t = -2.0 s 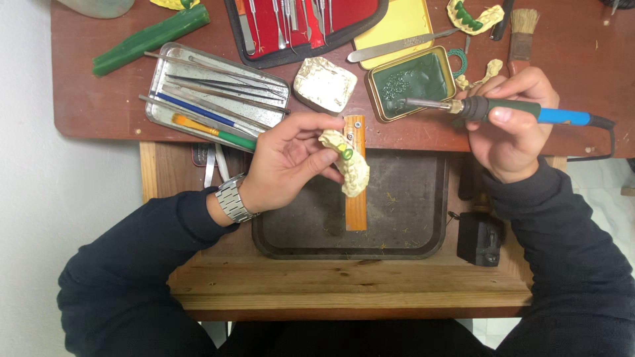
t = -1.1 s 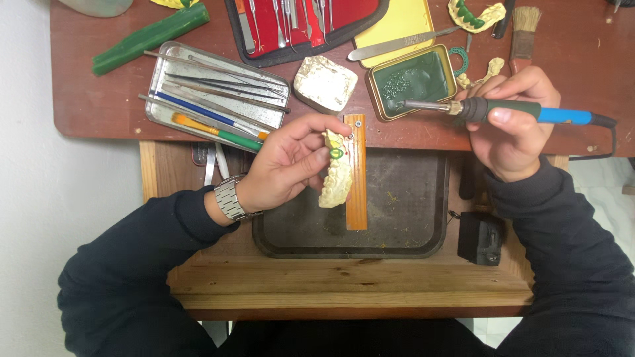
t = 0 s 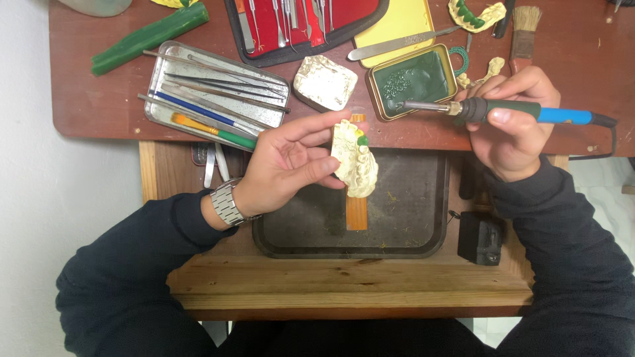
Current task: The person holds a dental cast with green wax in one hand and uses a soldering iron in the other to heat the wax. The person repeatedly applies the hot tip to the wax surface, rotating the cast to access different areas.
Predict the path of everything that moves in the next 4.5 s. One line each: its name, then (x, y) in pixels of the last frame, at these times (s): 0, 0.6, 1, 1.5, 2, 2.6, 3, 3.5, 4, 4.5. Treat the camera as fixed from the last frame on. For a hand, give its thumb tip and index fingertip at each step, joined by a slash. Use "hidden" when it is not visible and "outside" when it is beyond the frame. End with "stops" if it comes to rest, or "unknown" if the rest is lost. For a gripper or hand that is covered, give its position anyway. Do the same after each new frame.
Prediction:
pale yellow dental cast with one green wax tooth: (354, 160) (350, 180) (349, 181) (352, 183) (356, 186) (344, 182) (336, 173) (346, 156) (336, 159) (338, 162)
left hand: (336, 167)/(348, 112) (334, 200)/(333, 144) (336, 204)/(326, 149) (340, 209)/(326, 160) (342, 205)/(328, 166) (334, 168)/(341, 137) (333, 158)/(344, 128) (340, 196)/(353, 141) (333, 172)/(340, 162) (336, 184)/(329, 164)

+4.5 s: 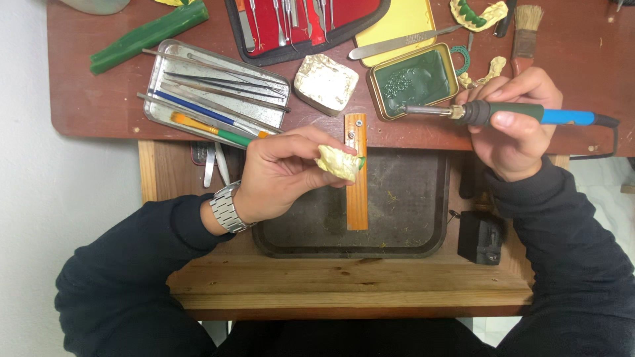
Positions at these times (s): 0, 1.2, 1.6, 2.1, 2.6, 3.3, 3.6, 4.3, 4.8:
pale yellow dental cast with one green wax tooth: (339, 163) (337, 162) (337, 147) (347, 148) (348, 147) (348, 144) (348, 146) (344, 151) (345, 145)
blue and green soldering iron: (502, 113) (502, 114) (502, 114) (493, 110) (491, 110) (491, 108) (491, 109) (477, 136) (473, 136)
left hand: (338, 184)/(330, 164) (336, 187)/(313, 184) (335, 170)/(324, 164) (347, 167)/(334, 156) (344, 165)/(331, 157) (345, 163)/(330, 154) (344, 165)/(329, 154) (348, 168)/(330, 162) (344, 163)/(327, 152)
right hand: (495, 115)/(503, 101) (493, 115)/(502, 102) (489, 112)/(499, 100) (471, 104)/(485, 98) (468, 102)/(482, 99) (469, 100)/(482, 97) (470, 101)/(481, 99) (465, 146)/(466, 124) (460, 149)/(462, 127)

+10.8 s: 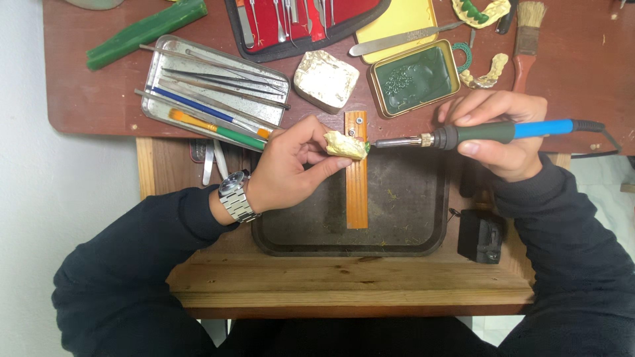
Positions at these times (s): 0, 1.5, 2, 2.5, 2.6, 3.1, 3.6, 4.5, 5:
pale yellow dental cast with one green wax tooth: (346, 145) (346, 146) (348, 151) (348, 176) (347, 179) (342, 185) (337, 158) (335, 145) (336, 152)
blue and green soldering iron: (473, 134) (473, 135) (485, 123) (490, 117) stops
left hand: (345, 164)/(328, 153) (345, 164)/(328, 154) (346, 167)/(334, 157) (344, 174)/(334, 177) (340, 174)/(332, 179) (336, 180)/(313, 173) (330, 170)/(323, 117) (331, 174)/(328, 100) (332, 177)/(337, 100)
right hand: (462, 145)/(465, 125) (460, 147)/(464, 125) (477, 132)/(479, 110) (484, 123)/(487, 104) stops

